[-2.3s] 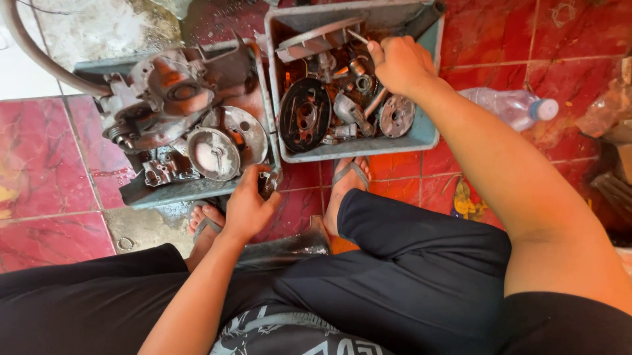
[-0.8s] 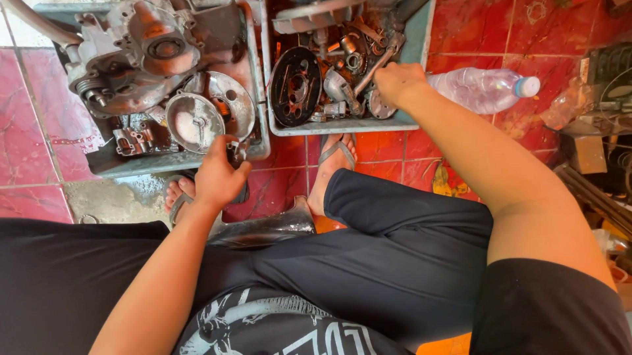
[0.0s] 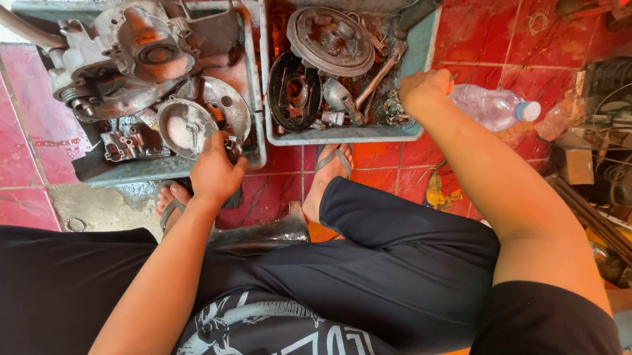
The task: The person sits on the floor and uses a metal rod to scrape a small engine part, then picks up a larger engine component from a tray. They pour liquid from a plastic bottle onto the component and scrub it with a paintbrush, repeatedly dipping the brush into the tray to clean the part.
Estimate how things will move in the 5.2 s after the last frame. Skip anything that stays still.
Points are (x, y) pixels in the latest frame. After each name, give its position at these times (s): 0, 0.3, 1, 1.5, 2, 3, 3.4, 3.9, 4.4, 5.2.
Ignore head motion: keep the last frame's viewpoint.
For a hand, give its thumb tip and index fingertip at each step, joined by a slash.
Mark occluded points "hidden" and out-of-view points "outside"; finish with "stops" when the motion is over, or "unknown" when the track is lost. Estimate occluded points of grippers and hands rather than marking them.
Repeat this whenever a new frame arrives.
thin metal rod: hidden hidden hidden (461, 56) (442, 60) (432, 80) (461, 63) (542, 270) (469, 255) hidden
round stator plate with copper coils: (393, 106) (396, 108) (391, 101) (393, 109) (382, 106) (379, 109) (381, 100) (158, 235) (95, 84) (23, 196)
small dark metal engine part: (232, 148) (234, 145) (243, 141) (243, 142) (243, 142) (243, 144) (256, 143) hidden hidden hidden
left hand: (242, 161)/(228, 140) (243, 154)/(230, 133) (252, 159)/(236, 142) (252, 156)/(239, 141) (253, 156)/(240, 142) (246, 167)/(235, 155) (274, 158)/(266, 149) (126, 124)/(275, 68) (18, 74)/(151, 27) outside/(85, 52)
right hand: (417, 89)/(418, 95) (415, 103)/(419, 94) (415, 72)/(412, 83) (426, 90)/(420, 89) (403, 108)/(389, 91) (392, 108)/(399, 115) (396, 100)/(408, 98) (226, 207)/(326, 201) (170, 214)/(234, 196) unknown

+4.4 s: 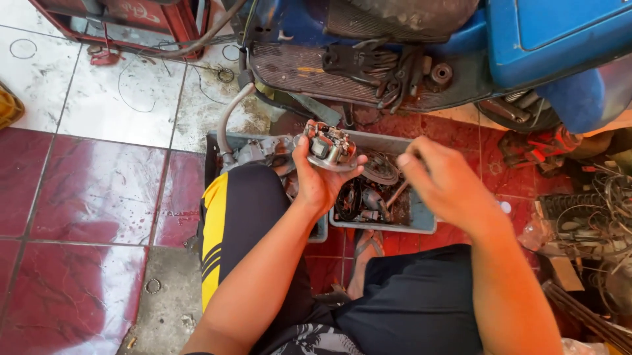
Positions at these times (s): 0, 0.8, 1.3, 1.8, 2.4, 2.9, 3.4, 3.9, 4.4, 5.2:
thin metal rod: (482, 171) (446, 151) (432, 167) (443, 186) (408, 224) (402, 223) hidden hidden hidden hidden
round stator plate with copper coils: (331, 146) (344, 161) (325, 168) (269, 190) (227, 185) (224, 190) (201, 202) (175, 195) (188, 185) (374, 196)
paintbrush with yellow and orange handle: hidden hidden hidden hidden hidden hidden hidden hidden (271, 204) (409, 182)
left hand: (302, 141)/(331, 135) (323, 151)/(346, 133) (303, 156)/(334, 151) (247, 183)/(272, 169) (194, 187)/(229, 168) (191, 189)/(222, 169) (161, 205)/(205, 181) (129, 195)/(177, 173) (144, 187)/(192, 181) (349, 176)/(372, 170)
right hand: (406, 159)/(405, 170) (466, 134)/(445, 142) (454, 158)/(437, 162) (435, 184)/(431, 189) (414, 228)/(410, 225) (401, 230)/(404, 219) (267, 226)/(267, 217) (235, 206)/(243, 201) (262, 207)/(264, 197) (403, 168)/(404, 166)

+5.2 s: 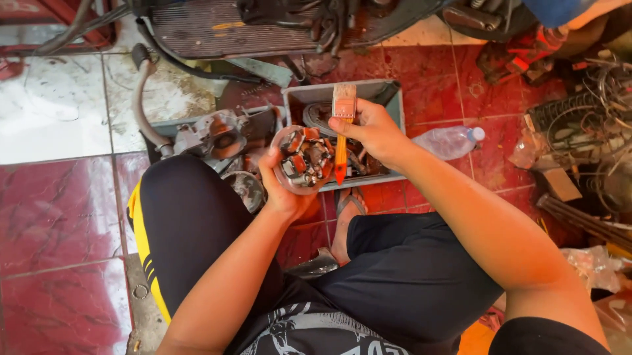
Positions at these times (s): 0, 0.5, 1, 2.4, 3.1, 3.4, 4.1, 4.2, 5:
round stator plate with copper coils: (303, 159) (334, 158) (308, 169) (303, 187) (301, 184) (289, 179) (286, 173) (273, 166) (233, 145)
paintbrush with yellow and orange handle: (342, 133) (364, 143) (336, 158) (315, 162) (320, 158) (313, 153) (323, 144) (312, 130) (267, 114)
clear plastic bottle: (446, 143) (446, 143) (446, 143) (428, 85) (463, 113) (454, 140) (453, 148) stops
left hand: (267, 144)/(295, 129) (305, 143)/(344, 132) (293, 160)/(319, 151) (296, 185)/(307, 159) (293, 181)/(308, 156) (281, 173)/(296, 153) (263, 159)/(292, 136) (243, 156)/(278, 131) (208, 131)/(217, 100)
right hand: (329, 119)/(334, 115) (358, 143)/(365, 140) (435, 161)/(467, 130) (391, 110)/(361, 104) (455, 117)/(488, 105) (447, 141)/(473, 135) (357, 166)/(328, 134) (328, 171)/(295, 140) (248, 112)/(252, 107)

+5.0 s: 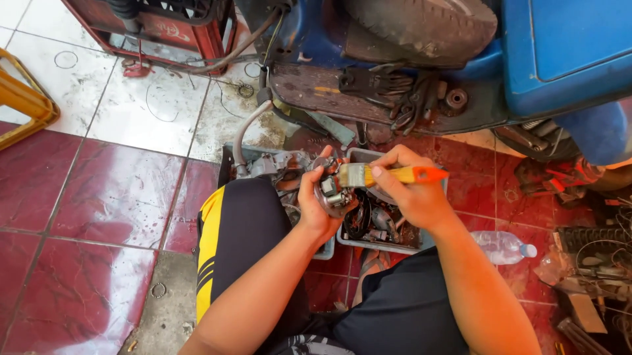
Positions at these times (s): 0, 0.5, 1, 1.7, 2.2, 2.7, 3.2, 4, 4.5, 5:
round stator plate with copper coils: (333, 186) (342, 189) (338, 187) (335, 193) (342, 193) (343, 195) (344, 194) (338, 189) (334, 188) (329, 184)
paintbrush with yellow and orange handle: (387, 175) (395, 163) (382, 182) (379, 196) (399, 183) (396, 175) (406, 168) (403, 174) (402, 188) (393, 185)
left hand: (322, 171)/(329, 148) (330, 169)/(336, 146) (331, 173)/(327, 155) (325, 173)/(321, 158) (327, 178)/(336, 153) (327, 179)/(338, 152) (325, 179)/(341, 151) (317, 177)/(329, 149) (310, 173)/(322, 147) (303, 172)/(312, 149)
right hand: (375, 169)/(375, 166) (382, 157)/(384, 164) (368, 179)/(373, 188) (366, 192)/(369, 202) (381, 178)/(385, 190) (383, 164)/(382, 175) (395, 160)/(394, 170) (393, 169)/(388, 178) (385, 182)/(384, 194) (378, 177)/(374, 188)

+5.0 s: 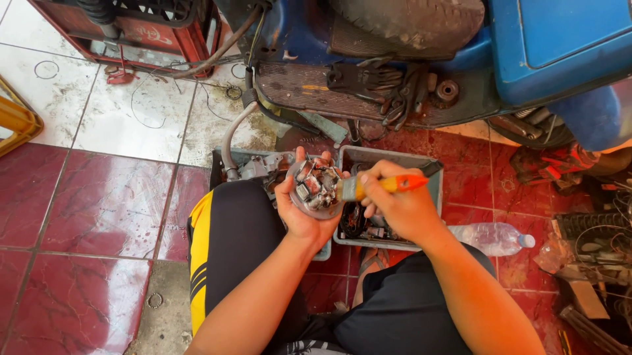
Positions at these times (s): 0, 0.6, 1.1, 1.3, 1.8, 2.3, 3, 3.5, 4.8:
round stator plate with copper coils: (318, 186) (314, 183) (313, 185) (313, 185) (313, 186) (322, 194) (331, 199) (335, 198) (339, 201)
paintbrush with yellow and orange handle: (380, 185) (366, 194) (362, 198) (364, 194) (364, 191) (375, 192) (382, 185) (384, 186) (403, 163)
left hand: (290, 176)/(299, 151) (280, 177)/(297, 157) (291, 182)/(300, 165) (289, 182)/(299, 162) (290, 180)/(303, 161) (307, 183)/(308, 150) (324, 190)/(324, 156) (335, 187)/(338, 179) (321, 215)/(347, 174)
right hand: (364, 178)/(362, 189) (350, 191)/(351, 199) (348, 194)/(349, 207) (353, 190)/(353, 199) (348, 185)/(351, 198) (360, 185)/(359, 197) (371, 175)/(368, 183) (369, 177)/(372, 186) (392, 154)/(380, 150)

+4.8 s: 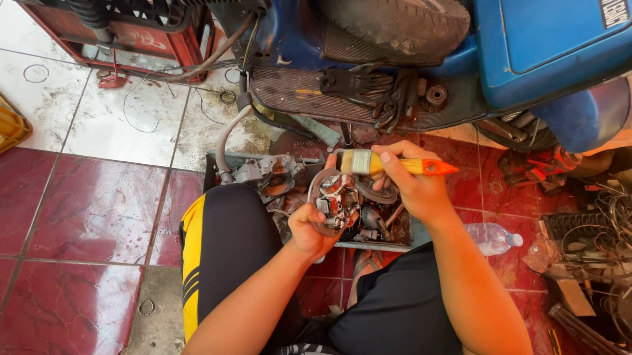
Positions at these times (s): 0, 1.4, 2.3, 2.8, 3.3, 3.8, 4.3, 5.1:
round stator plate with copper coils: (334, 201) (339, 204) (328, 196) (327, 194) (326, 195) (320, 191) stops
paintbrush with yellow and orange handle: (395, 165) (404, 178) (397, 180) (388, 183) (375, 190) (378, 197) (377, 191) (370, 192)
left hand: (316, 215)/(341, 175) (328, 221)/(333, 159) (303, 198)/(324, 159) (295, 177)/(321, 158) (302, 180)/(318, 160) (293, 178)/(314, 161) (297, 176)/(323, 173) (291, 176)/(318, 172)
right hand: (385, 155)/(373, 152) (390, 171)/(381, 180) (383, 171)/(375, 179) (376, 175)/(365, 185) (361, 180)/(363, 189) (364, 190)/(364, 202) (358, 184)/(365, 194) (346, 182)/(364, 199)

